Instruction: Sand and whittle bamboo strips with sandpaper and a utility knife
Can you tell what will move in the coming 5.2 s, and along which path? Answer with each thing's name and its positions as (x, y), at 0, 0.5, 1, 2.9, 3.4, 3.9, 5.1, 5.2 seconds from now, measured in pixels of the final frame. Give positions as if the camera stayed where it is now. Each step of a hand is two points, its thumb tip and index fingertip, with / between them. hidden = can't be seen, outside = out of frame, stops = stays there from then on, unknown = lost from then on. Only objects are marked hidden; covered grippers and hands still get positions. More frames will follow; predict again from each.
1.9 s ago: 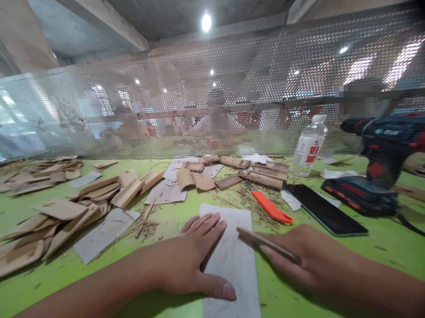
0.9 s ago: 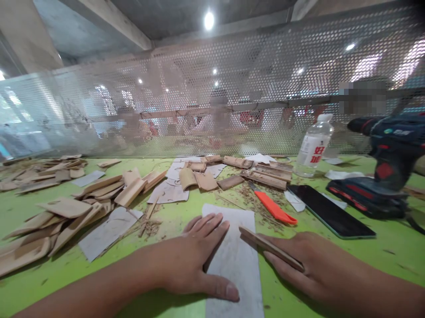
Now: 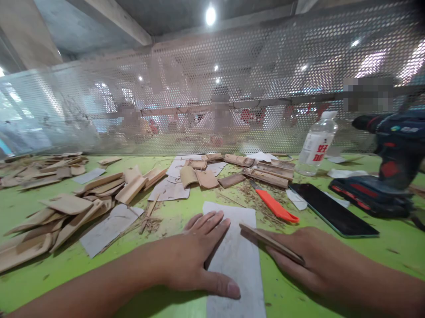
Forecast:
flat bamboo strip: (272, 245) (274, 263) hidden (272, 247) (276, 272) (275, 258) (274, 240) (277, 269)
right hand: (270, 257)/(243, 244) (268, 263)/(245, 253) unknown

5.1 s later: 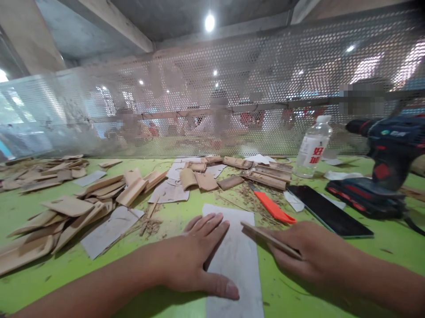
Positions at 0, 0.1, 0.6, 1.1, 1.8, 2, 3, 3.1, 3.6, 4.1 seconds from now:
flat bamboo strip: (272, 241) (275, 270) (273, 265) (274, 265) (275, 266) (274, 265) (275, 266) (274, 265) (270, 249) (270, 273)
right hand: (272, 260)/(268, 267) (273, 273)/(266, 280) (271, 276)/(268, 287) (272, 276)/(265, 286) (274, 279)/(258, 281) (274, 278)/(258, 282) (272, 274)/(251, 270) (270, 271)/(247, 263) (265, 269)/(242, 249) (269, 271)/(241, 245)

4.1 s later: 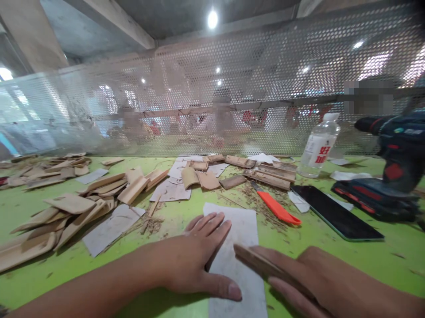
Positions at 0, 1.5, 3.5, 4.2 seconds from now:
flat bamboo strip: (274, 273) hidden (273, 241) (275, 252)

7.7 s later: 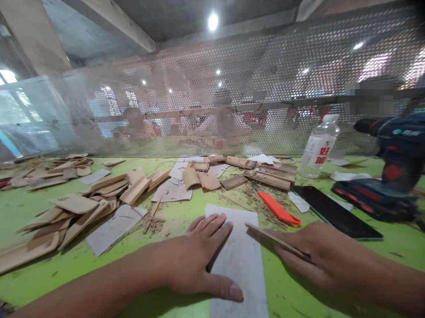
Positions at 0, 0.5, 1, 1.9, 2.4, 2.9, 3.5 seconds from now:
flat bamboo strip: hidden (282, 284) (279, 243) (279, 247) (280, 275) (278, 251) (279, 243)

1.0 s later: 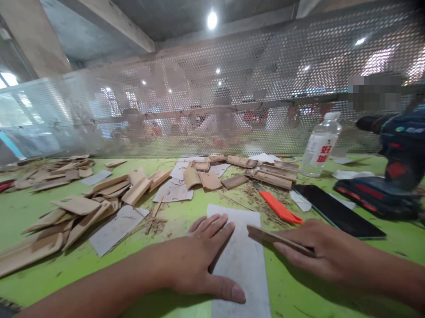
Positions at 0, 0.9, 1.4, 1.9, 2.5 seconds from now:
flat bamboo strip: (280, 242) (281, 247) (282, 274) (280, 251) (280, 242)
right hand: (275, 260)/(286, 276) (277, 267)/(247, 241) (274, 271)/(245, 244) (278, 262)/(251, 240) (278, 261)/(249, 239)

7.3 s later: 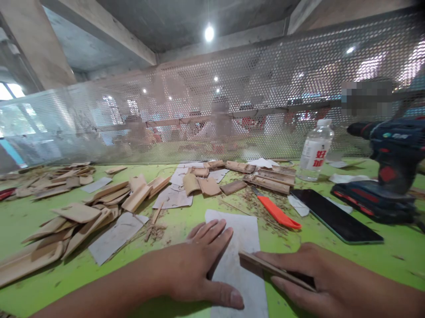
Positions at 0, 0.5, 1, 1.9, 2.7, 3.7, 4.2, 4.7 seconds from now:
flat bamboo strip: (276, 272) (277, 273) (275, 269) (278, 261) (281, 267) (289, 236) (288, 247) (281, 239)
right hand: (274, 285)/(250, 275) (272, 282)/(252, 272) (270, 282)/(255, 276) (281, 282)/(256, 275) (275, 280)/(248, 263) (279, 227)/(257, 233) (281, 225)/(257, 238) (273, 225)/(253, 228)

